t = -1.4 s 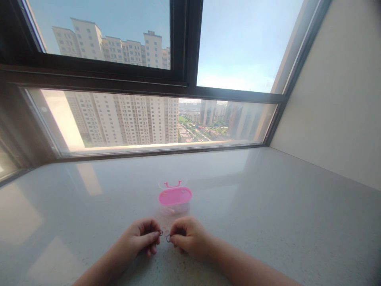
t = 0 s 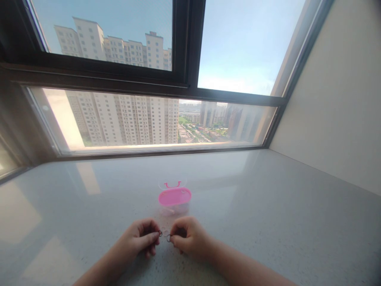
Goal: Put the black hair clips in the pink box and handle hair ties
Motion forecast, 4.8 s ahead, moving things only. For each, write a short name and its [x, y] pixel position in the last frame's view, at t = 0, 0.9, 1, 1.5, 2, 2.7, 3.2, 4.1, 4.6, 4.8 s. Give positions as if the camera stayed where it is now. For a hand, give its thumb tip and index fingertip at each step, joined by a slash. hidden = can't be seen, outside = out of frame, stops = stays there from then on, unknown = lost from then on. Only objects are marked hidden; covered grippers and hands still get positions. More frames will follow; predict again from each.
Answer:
right hand: [173, 241]/[172, 243] [173, 241]/[171, 244] [173, 242]/[171, 245] [173, 242]/[171, 245] [173, 241]/[171, 244] [174, 242]/[167, 244] [174, 242]/[164, 243] [174, 242]/[169, 245] stops

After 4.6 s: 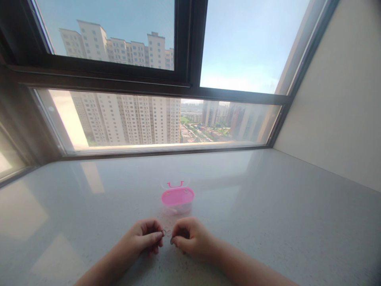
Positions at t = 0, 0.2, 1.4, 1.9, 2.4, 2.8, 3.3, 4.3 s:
small black hair tie: [163, 233] [164, 233] [162, 234] [164, 234] [163, 234] [164, 234] [165, 233] [169, 239]
left hand: [166, 233]/[162, 237] [166, 234]/[162, 238] [166, 235]/[163, 238] [167, 234]/[163, 239] [167, 235]/[163, 239] [168, 234]/[163, 239] [166, 234]/[162, 238] [168, 241]/[169, 247]

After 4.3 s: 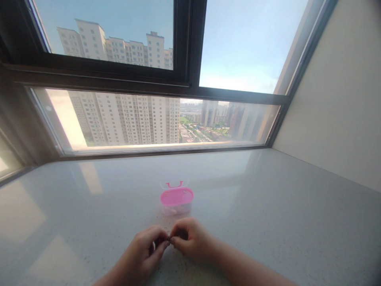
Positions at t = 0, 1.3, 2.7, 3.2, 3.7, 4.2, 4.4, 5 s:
small black hair tie: [168, 240] [168, 241] [169, 237] [190, 195] [186, 199] stops
small black hair tie: [170, 240] [169, 241] [169, 237] [190, 195] [186, 199] stops
left hand: [167, 242]/[168, 248] [166, 243]/[166, 250] [164, 241]/[165, 247] [163, 240]/[165, 246] [154, 221]/[153, 225] [153, 220]/[153, 225] [154, 220]/[153, 225] [161, 226]/[165, 221]
right hand: [172, 242]/[169, 244] [172, 243]/[168, 243] [171, 244]/[169, 244] [192, 196]/[191, 198] [191, 198]/[188, 199] [190, 199]/[188, 199] [189, 202]/[186, 200] [179, 227]/[173, 225]

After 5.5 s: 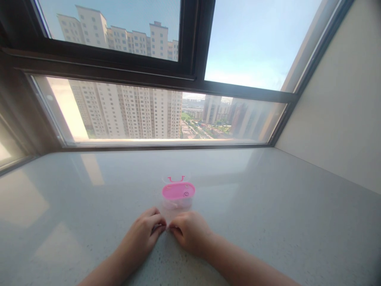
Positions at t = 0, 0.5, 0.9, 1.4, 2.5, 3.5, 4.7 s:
small pink hair tie: [166, 225] [165, 224] [169, 229] [169, 230] [168, 232] [168, 231] [165, 223]
right hand: [174, 229]/[172, 234] [175, 228]/[172, 228] [173, 233]/[171, 231] [173, 234]/[171, 235] [171, 241]/[168, 241] [172, 237]/[169, 238] [172, 232]/[171, 239]

